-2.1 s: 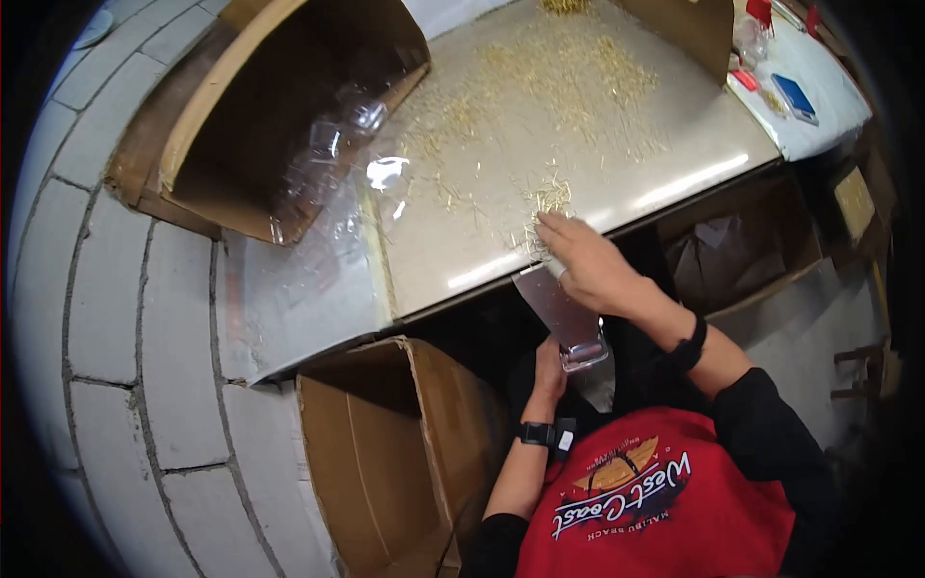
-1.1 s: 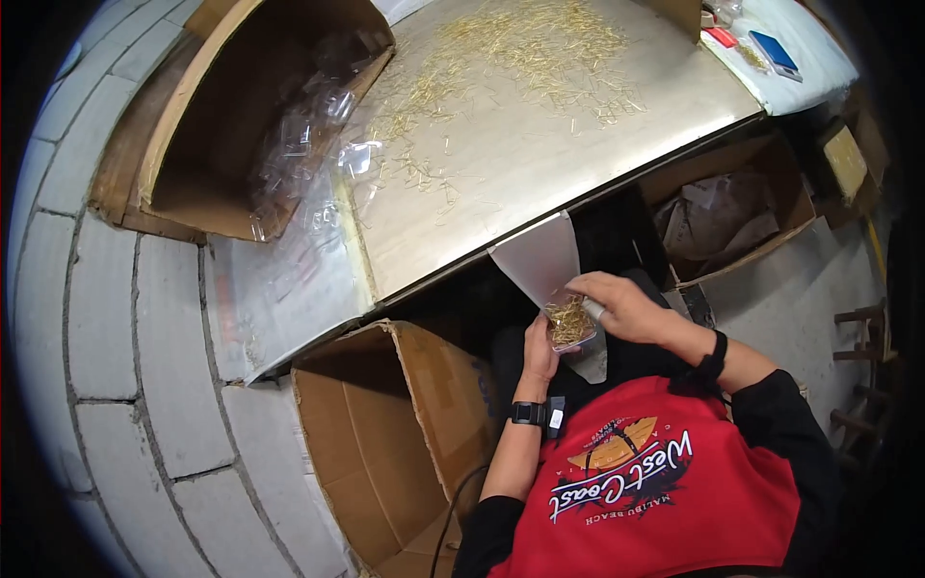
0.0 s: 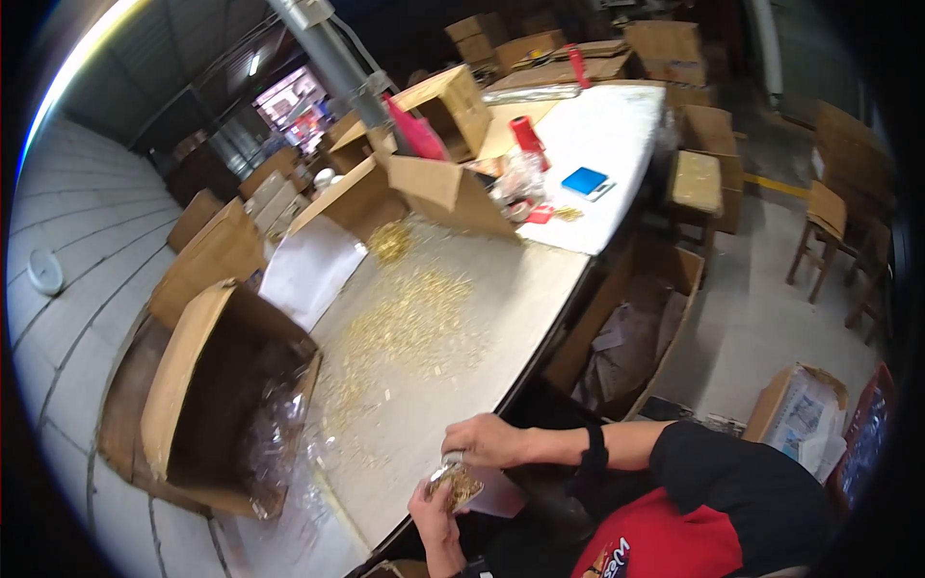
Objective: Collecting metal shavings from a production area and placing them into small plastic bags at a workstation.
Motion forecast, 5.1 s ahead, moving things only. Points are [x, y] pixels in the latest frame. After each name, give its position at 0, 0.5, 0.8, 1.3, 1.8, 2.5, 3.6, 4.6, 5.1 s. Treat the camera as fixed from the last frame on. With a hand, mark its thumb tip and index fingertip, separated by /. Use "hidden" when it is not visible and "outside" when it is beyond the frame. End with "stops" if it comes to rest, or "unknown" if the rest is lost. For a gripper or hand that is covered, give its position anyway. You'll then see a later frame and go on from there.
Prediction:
small clear plastic box: [454, 484] [377, 422] [396, 431] [418, 449] [426, 457] [419, 458] [442, 475] [461, 494] [468, 498]
bunch of gold metal shavings: [457, 486] [378, 423] [398, 432] [420, 450] [426, 457] [418, 460] [443, 476] [460, 496] [469, 499]
left hand: [447, 484]/[442, 476] [367, 424]/[363, 419] [383, 431]/[387, 427] [396, 443]/[406, 435] [401, 451]/[413, 441] [398, 449]/[416, 444] [412, 469]/[430, 457] [438, 505]/[443, 486] [446, 502]/[452, 488]
right hand: [453, 462]/[448, 457] [450, 405]/[444, 399] [429, 404]/[417, 388] [430, 444]/[401, 427] [441, 441]/[411, 431] [430, 449]/[403, 433] [434, 456]/[417, 460] [470, 476]/[468, 474] [471, 475]/[465, 471]

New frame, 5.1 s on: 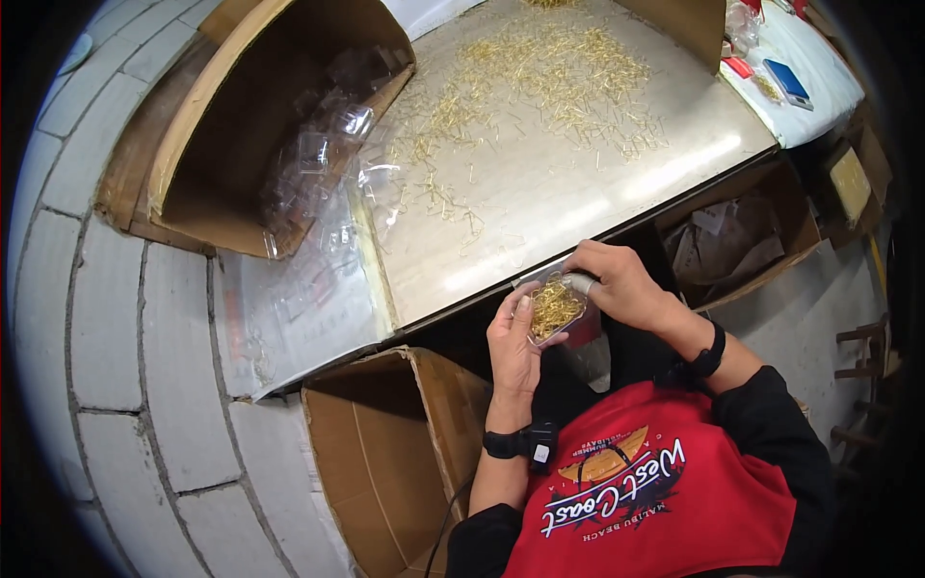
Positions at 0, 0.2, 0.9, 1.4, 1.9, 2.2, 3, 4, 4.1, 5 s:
small clear plastic box: [554, 306] [548, 305] [548, 301] [551, 302] [551, 313] [551, 315] [555, 317] [547, 315] [545, 316] [530, 305]
bunch of gold metal shavings: [554, 308] [548, 305] [548, 302] [551, 304] [551, 314] [551, 318] [552, 319] hidden hidden [529, 308]
left hand: [524, 300]/[534, 283] [516, 303]/[531, 278] [525, 300]/[532, 278] [528, 297]/[537, 279] [528, 301]/[537, 284] [524, 304]/[540, 291] [514, 302]/[542, 289] [517, 300]/[538, 281] [515, 300]/[537, 281] [492, 299]/[509, 280]
right hand: [574, 280]/[570, 271] [576, 283]/[566, 269] [580, 285]/[569, 273] [578, 285]/[573, 254] [572, 315]/[556, 283] [585, 312]/[572, 272] [577, 304]/[561, 262] [547, 328]/[539, 318] [546, 328]/[538, 320] [537, 342]/[512, 301]

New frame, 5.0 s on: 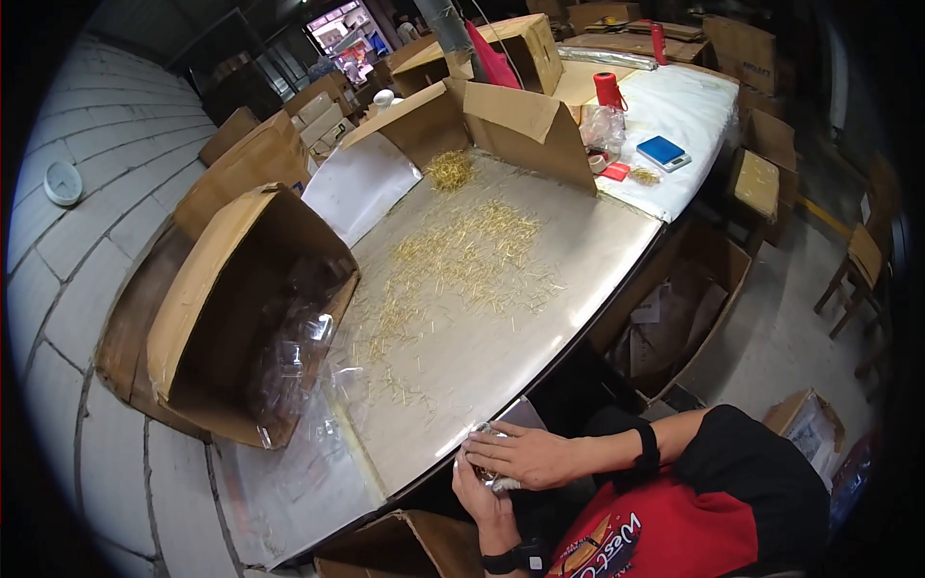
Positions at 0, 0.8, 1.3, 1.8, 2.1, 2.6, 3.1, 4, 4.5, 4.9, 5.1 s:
small clear plastic box: [488, 454] [433, 453] [432, 473] [423, 484] [404, 498] [386, 515] [407, 543] [429, 570] [481, 540] hidden hidden
bunch of gold metal shavings: [488, 457] [433, 453] [431, 473] [422, 499] [404, 513] hidden hidden [430, 571] [483, 538] hidden hidden
left hand: [458, 457]/[469, 440] [393, 447]/[414, 433] [400, 463]/[417, 452] [401, 485]/[411, 474] [381, 496]/[391, 486] [384, 523]/[383, 505] [353, 553]/[345, 534] outside/[417, 568] [475, 555]/[474, 552] [449, 574]/[453, 562] [399, 568]/[406, 565]
right hand: [501, 480]/[471, 455] [493, 427]/[475, 398] [472, 483]/[432, 451] [451, 511]/[413, 486] [431, 523]/[389, 500] [416, 540]/[371, 521] [450, 468]/[424, 441] [515, 374]/[501, 350] [512, 382]/[501, 351] [511, 391]/[492, 363] [479, 420]/[457, 391]

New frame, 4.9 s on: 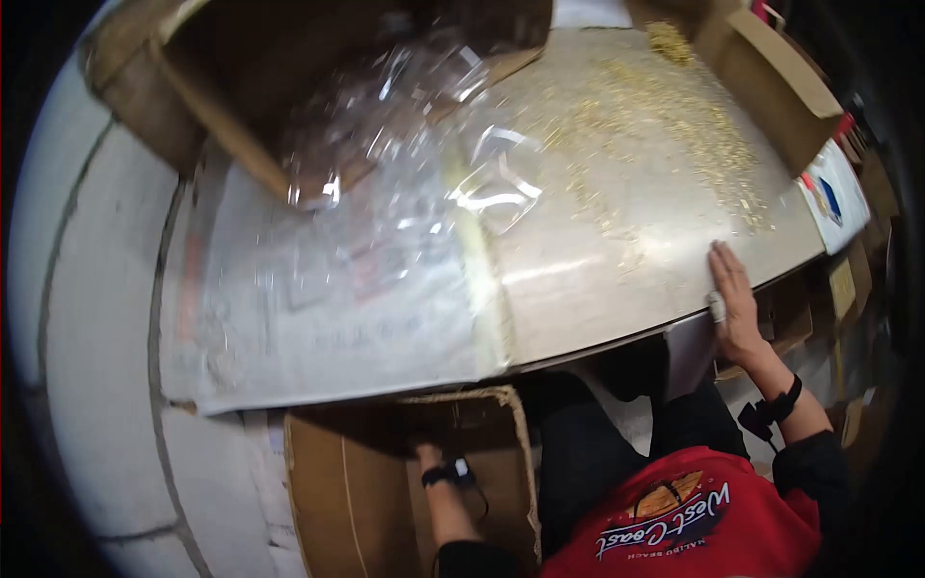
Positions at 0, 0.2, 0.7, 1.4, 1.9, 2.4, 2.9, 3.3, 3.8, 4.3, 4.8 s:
small clear plastic box: [496, 195] [496, 195] [503, 203] [580, 305] [619, 439] [662, 416] [659, 414] [669, 426] [670, 433] [693, 430] [708, 417]
bunch of gold metal shavings: [600, 217] [600, 217] [587, 185] [663, 224] [671, 229] [708, 327] [649, 407] [646, 420] [657, 431] [674, 427] [691, 414]
left hand: [412, 452]/[424, 438] [383, 437]/[391, 435] [485, 227]/[470, 252] [569, 284]/[555, 260] [585, 419]/[597, 412] [640, 387]/[654, 387] [632, 389]/[643, 390] [630, 395]/[643, 399] [648, 406]/[656, 408] [652, 392]/[668, 391] [670, 392]/[674, 382]
right hand: [715, 294]/[715, 251] [671, 306]/[671, 254] [577, 198]/[561, 159] [655, 242]/[642, 205] [678, 212]/[662, 185] [718, 310]/[712, 280] [729, 379]/[721, 363] [681, 423]/[667, 409] [696, 404]/[689, 385] [700, 424]/[694, 415] [715, 422]/[716, 394]

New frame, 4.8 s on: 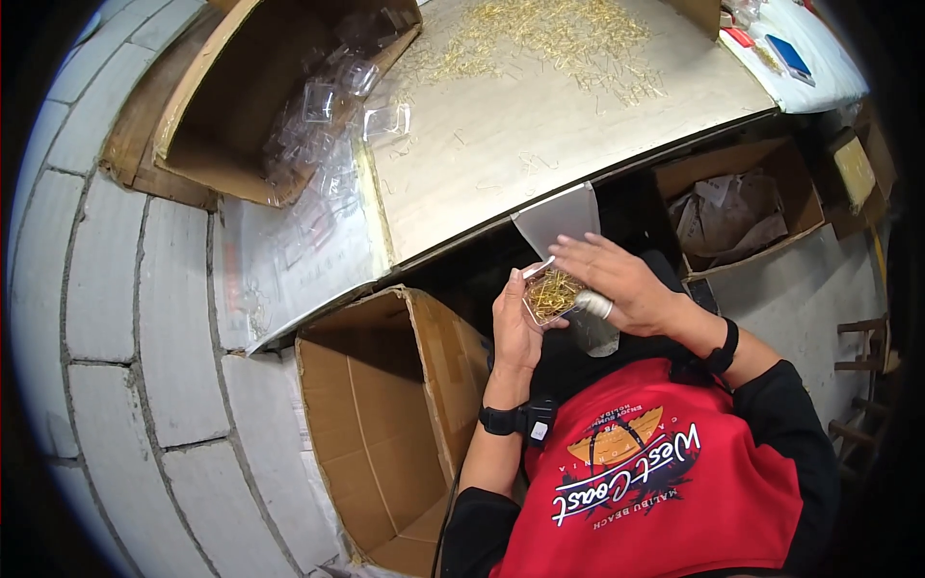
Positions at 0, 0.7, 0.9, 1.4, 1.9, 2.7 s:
small clear plastic box: [552, 292] [549, 287] [550, 281] [553, 284] [551, 290] [445, 302]
bunch of gold metal shavings: [552, 293] [549, 289] [549, 282] [553, 286] [550, 290] [443, 302]
left hand: [528, 274]/[545, 267] [518, 277]/[538, 267] [520, 290]/[536, 259] [523, 279]/[539, 262] [522, 270]/[544, 260] [405, 269]/[440, 263]
right hand: [583, 300]/[560, 268] [592, 274]/[574, 242] [597, 277]/[582, 233] [590, 290]/[580, 226] [571, 300]/[548, 260] [481, 311]/[433, 274]

